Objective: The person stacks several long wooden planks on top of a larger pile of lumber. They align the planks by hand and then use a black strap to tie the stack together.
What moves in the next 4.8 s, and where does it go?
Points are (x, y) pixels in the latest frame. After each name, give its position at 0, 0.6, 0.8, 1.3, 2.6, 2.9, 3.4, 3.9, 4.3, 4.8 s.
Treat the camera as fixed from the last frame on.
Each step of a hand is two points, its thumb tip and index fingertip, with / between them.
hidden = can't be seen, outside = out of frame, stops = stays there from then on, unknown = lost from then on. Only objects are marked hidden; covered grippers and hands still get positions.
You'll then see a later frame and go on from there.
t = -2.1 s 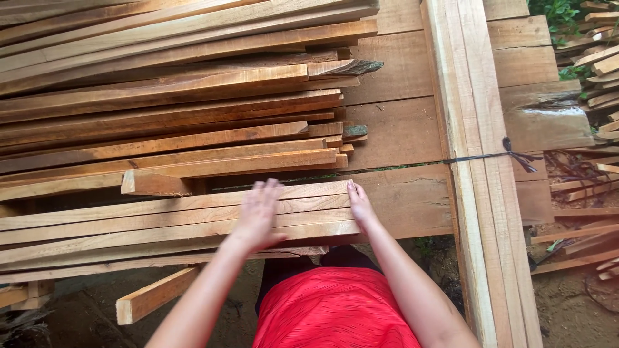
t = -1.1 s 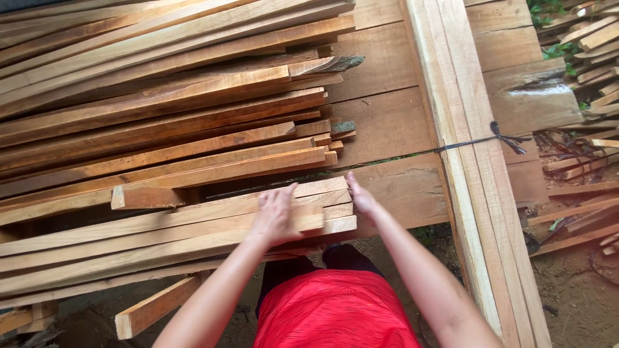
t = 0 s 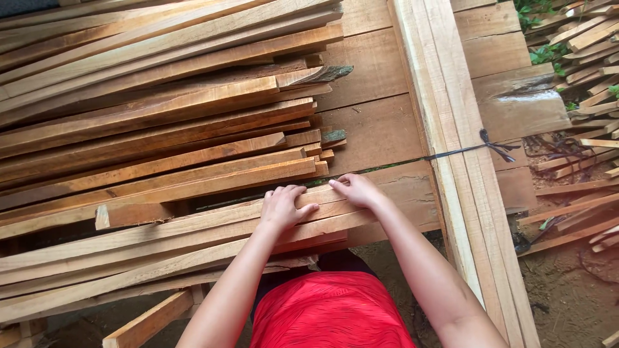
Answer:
pale wooden plank: (164, 230) (155, 233) (151, 231) (145, 231) (152, 232) (149, 231) (155, 211) stops
wooden plank with orange tip: (164, 246) (155, 249) (151, 246) (145, 247) (152, 247) (150, 247) (157, 225) stops
pale yellowish wooden plank: (174, 263) (174, 263) (174, 263) (174, 263) (174, 263) (174, 263) (163, 266) (168, 272) (164, 265) (154, 264)
left hand: (317, 207)/(302, 185) (317, 198)/(306, 195) (313, 195)/(306, 194) (316, 200)/(304, 194) (315, 196)/(306, 192) (317, 198)/(305, 191) (323, 220)/(304, 186) (325, 243)/(303, 187) (316, 251)/(313, 193) (314, 248)/(312, 193)
right hand: (330, 184)/(339, 181) (330, 154)/(328, 171) (331, 153)/(331, 171) (331, 151)/(334, 164) (339, 158)/(329, 178) (335, 160)/(323, 176) (348, 156)/(342, 165) (367, 170)/(353, 178) (368, 169)/(350, 177) (349, 174)/(333, 178)

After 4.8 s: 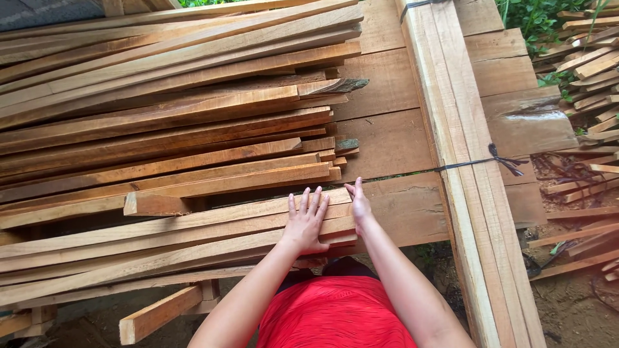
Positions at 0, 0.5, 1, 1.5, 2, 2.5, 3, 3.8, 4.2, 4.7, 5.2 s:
pale yellowish wooden plank: (174, 256) (169, 246) (169, 246) (169, 246) (169, 246) (169, 246) (169, 246) (166, 244) (159, 247) (154, 244) (147, 243)
left hand: (327, 248)/(326, 195) (325, 247)/(324, 194) (319, 248)/(311, 190) (207, 242)/(209, 214) (120, 272)/(91, 231) (84, 276)/(64, 236) (82, 274)/(72, 229) (89, 271)/(83, 232) (86, 275)/(78, 234) (78, 266)/(68, 236) (70, 266)/(63, 251)
right hand: (361, 179)/(344, 183) (360, 174)/(340, 181) (330, 185)/(341, 176) (230, 238)/(239, 208) (196, 256)/(213, 211) (51, 252)/(83, 215) (100, 272)/(97, 230) (117, 271)/(94, 231) (90, 272)/(83, 233) (95, 263)/(101, 245) (95, 261)/(98, 245)

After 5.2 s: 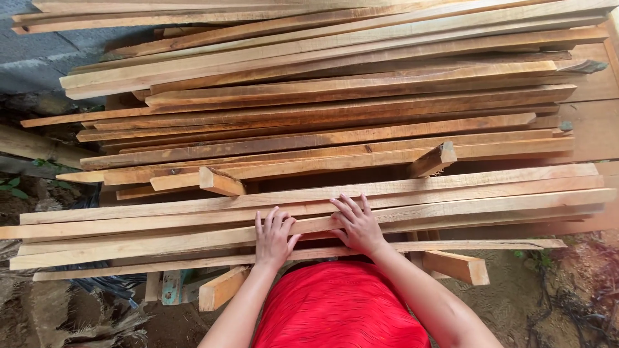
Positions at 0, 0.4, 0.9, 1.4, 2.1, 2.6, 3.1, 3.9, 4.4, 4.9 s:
left hand: (298, 236)/(291, 220) (302, 232)/(283, 204) (323, 233)/(299, 190) (320, 233)/(296, 190) (307, 232)/(300, 218) (309, 234)/(301, 216) (306, 233)/(300, 219) (315, 241)/(302, 207) (318, 249)/(298, 197) (307, 266)/(298, 243)
right hand: (332, 232)/(335, 215) (331, 225)/(343, 189) (334, 231)/(345, 184) (338, 229)/(346, 205) (350, 228)/(361, 213) (356, 226)/(365, 213) (356, 228)/(365, 211) (348, 233)/(360, 200) (334, 240)/(360, 188) (354, 264)/(358, 244)

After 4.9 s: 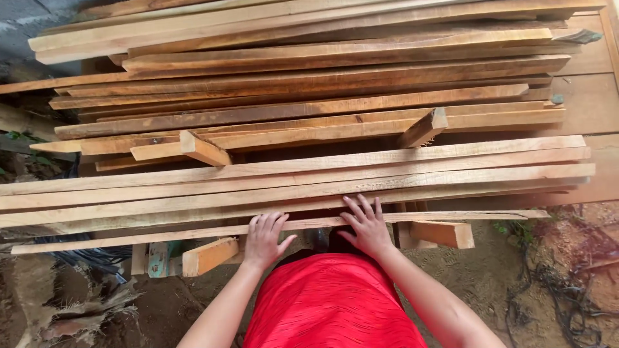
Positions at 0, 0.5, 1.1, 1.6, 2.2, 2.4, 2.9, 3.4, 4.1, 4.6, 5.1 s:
pale wooden plank: (300, 164) (300, 164) (300, 164) (300, 164) (300, 164) (300, 164) (300, 164) (300, 164) (293, 172) (296, 169) (271, 172)
wooden plank with orange tip: (298, 179) (298, 179) (298, 179) (298, 179) (298, 179) (298, 179) (298, 179) (298, 179) (298, 179) (298, 179) (271, 186)
pale yellowish wooden plank: (303, 191) (303, 191) (303, 191) (303, 191) (303, 191) (303, 191) (303, 191) (303, 191) (303, 191) (303, 191) (274, 199)
pinkish wooden plank with cracked end: (305, 223) (304, 221) (306, 204) (305, 203) (304, 202) (309, 203) (315, 201) (310, 207) (310, 207) (310, 207) (291, 214)
left hand: (294, 237)/(284, 214) (273, 232)/(272, 216) (281, 218)/(278, 201) (283, 215)/(277, 195) (280, 221)/(266, 179) (280, 220)/(266, 178) (294, 216)/(283, 170) (298, 214)/(288, 171) (299, 219)/(292, 174) (305, 215)/(289, 172) (258, 207)/(272, 205)
right hand: (340, 233)/(344, 214) (352, 221)/(354, 209) (346, 209)/(343, 191) (344, 209)/(343, 191) (343, 208)/(341, 192) (352, 207)/(351, 192) (326, 202)/(345, 163) (315, 164)/(335, 163) (296, 166)/(328, 173) (292, 168)/(313, 162) (273, 171)/(304, 167)

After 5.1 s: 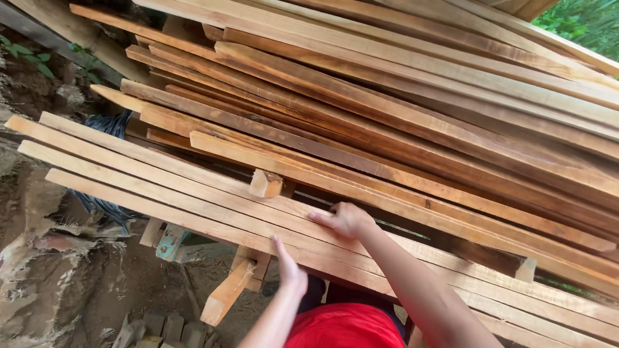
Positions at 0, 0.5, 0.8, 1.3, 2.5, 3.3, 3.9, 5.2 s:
pale wooden plank: (305, 212) (305, 213) (312, 220) (315, 222) (264, 201) (244, 197) (239, 195) (337, 198)
wooden plank with orange tip: (298, 224) (299, 226) (305, 233) (308, 234) (254, 215) (229, 209) (225, 207) (328, 210)
pale yellowish wooden plank: (295, 239) (297, 240) (302, 247) (305, 248) (252, 229) (228, 224) (225, 224) (329, 226)
pinkish wooden plank with cracked end: (302, 256) (308, 260) (314, 266) (316, 265) (271, 247) (248, 243) (246, 244) (264, 250)
left hand: (277, 240)/(286, 236) (287, 241)/(286, 243) (309, 254)/(307, 256) (311, 255)/(306, 257) (190, 218)/(208, 212) (165, 209)/(179, 209) (161, 208)/(180, 202) (199, 212)/(199, 220)
right hand: (310, 217)/(338, 217) (323, 228)/(347, 218) (346, 243)/(364, 225) (346, 240)/(367, 226) (202, 188)/(235, 174) (172, 178)/(198, 165) (164, 179)/(199, 165) (190, 187)/(207, 170)

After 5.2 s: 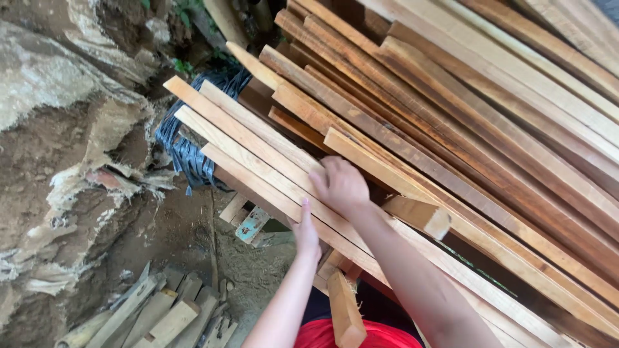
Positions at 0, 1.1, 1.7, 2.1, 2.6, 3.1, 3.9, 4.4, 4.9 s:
pinkish wooden plank with cracked end: (360, 258) (473, 327) stops
left hand: (306, 201)/(290, 205) (431, 310)/(477, 272) (431, 310)/(480, 273) (432, 311)/(482, 275) (432, 312)/(482, 275) (434, 315)/(483, 276) (434, 310)/(484, 276) (418, 281)/(470, 278) (461, 281)/(472, 241)
right hand: (311, 175)/(325, 160) (453, 326)/(448, 316) (445, 318)/(436, 310) (448, 321)/(441, 310) (443, 317)/(434, 304) (444, 317)/(432, 307) (436, 310)/(428, 302) (467, 310)/(437, 293) (505, 302)/(485, 291)

